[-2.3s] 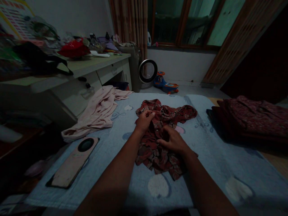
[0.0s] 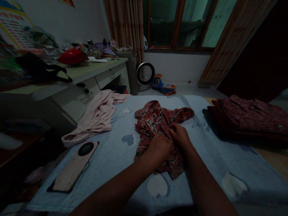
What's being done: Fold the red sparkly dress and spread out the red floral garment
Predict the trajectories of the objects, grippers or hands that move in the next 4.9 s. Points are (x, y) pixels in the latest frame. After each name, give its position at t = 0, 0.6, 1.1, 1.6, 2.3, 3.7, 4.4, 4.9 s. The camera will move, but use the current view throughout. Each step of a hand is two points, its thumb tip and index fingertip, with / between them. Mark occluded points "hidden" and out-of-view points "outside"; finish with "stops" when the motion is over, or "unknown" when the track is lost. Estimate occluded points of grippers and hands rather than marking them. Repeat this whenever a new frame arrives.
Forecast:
left hand: (169, 147)/(171, 144) (155, 135)/(162, 132) (149, 129)/(156, 126) (160, 123)/(164, 123) (157, 119)/(158, 117) (164, 126)/(165, 124) stops
right hand: (169, 129)/(169, 130) (166, 132)/(166, 132) (169, 126)/(168, 126) (169, 125)/(171, 126) (174, 122)/(176, 122) (167, 125)/(167, 125) stops

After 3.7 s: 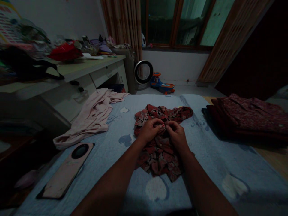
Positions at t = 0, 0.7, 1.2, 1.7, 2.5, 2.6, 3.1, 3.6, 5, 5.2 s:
left hand: (163, 126)/(164, 124) (161, 129)/(164, 126) (162, 128)/(163, 124) (161, 127)/(161, 126) (162, 128)/(162, 129) (161, 128)/(162, 130) (161, 126)/(161, 132) stops
right hand: (165, 126)/(165, 125) (164, 127)/(164, 127) (165, 127)/(164, 125) (163, 127)/(163, 125) (163, 129)/(165, 127) (163, 129)/(164, 127) (161, 129)/(163, 127) (161, 129)/(163, 127) (165, 130)/(164, 131) (164, 130)/(163, 130)

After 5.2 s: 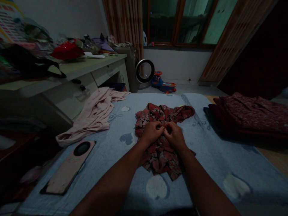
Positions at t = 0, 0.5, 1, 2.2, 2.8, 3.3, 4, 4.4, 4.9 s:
left hand: (162, 128)/(162, 131) (162, 126)/(161, 129) (163, 126)/(162, 129) (162, 129)/(164, 125) (148, 121)/(152, 119) (150, 115)/(152, 118) (144, 110)/(151, 118) (151, 121)/(150, 117) (157, 125)/(157, 113)
right hand: (165, 129)/(164, 129) (164, 128)/(163, 126) (164, 129)/(164, 127) (166, 125)/(166, 122) (172, 125)/(173, 123) unknown

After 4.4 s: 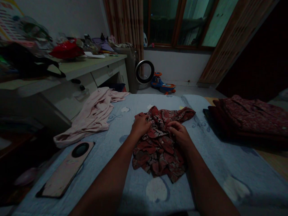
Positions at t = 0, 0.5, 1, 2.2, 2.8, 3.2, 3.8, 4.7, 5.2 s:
red floral garment: (161, 139) (161, 139) (161, 138) (160, 138) (160, 137) (164, 137) stops
left hand: (151, 122)/(150, 118) (157, 126)/(157, 114) (147, 115)/(145, 108) (139, 112)/(140, 113) (136, 112)/(137, 113) (138, 116)/(140, 116) (150, 121)/(152, 117) (145, 121)/(146, 120) (140, 115)/(140, 112)
right hand: (168, 127)/(168, 127) (164, 131)/(165, 128) (170, 125)/(171, 126) (171, 124)/(172, 125) (164, 140)/(166, 141) (188, 125)/(186, 124) (187, 125)/(185, 123) (192, 124)/(193, 122) (186, 122)/(189, 118)

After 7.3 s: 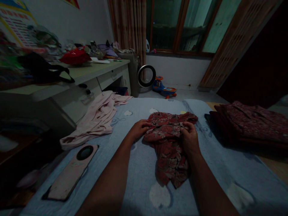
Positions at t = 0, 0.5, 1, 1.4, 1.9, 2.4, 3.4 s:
left hand: (148, 129)/(152, 126) (148, 130)/(152, 126) (144, 116)/(145, 118) (141, 115)/(145, 116) (145, 122)/(145, 113) unknown

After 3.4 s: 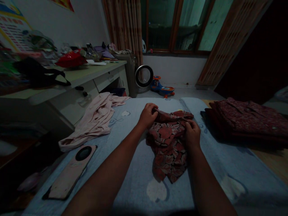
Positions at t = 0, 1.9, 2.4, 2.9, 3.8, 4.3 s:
red floral garment: (169, 140) (152, 136) (158, 136) (153, 136) stops
left hand: (156, 114)/(159, 108) (122, 121)/(122, 120) (120, 122)/(120, 121) (143, 131)/(141, 120) (145, 149)/(144, 151) (151, 145)/(150, 144)
right hand: (186, 123)/(185, 122) (163, 139)/(161, 139) (188, 125)/(187, 124) (163, 147)/(161, 150) (168, 136)/(165, 132) (182, 124)/(184, 120)

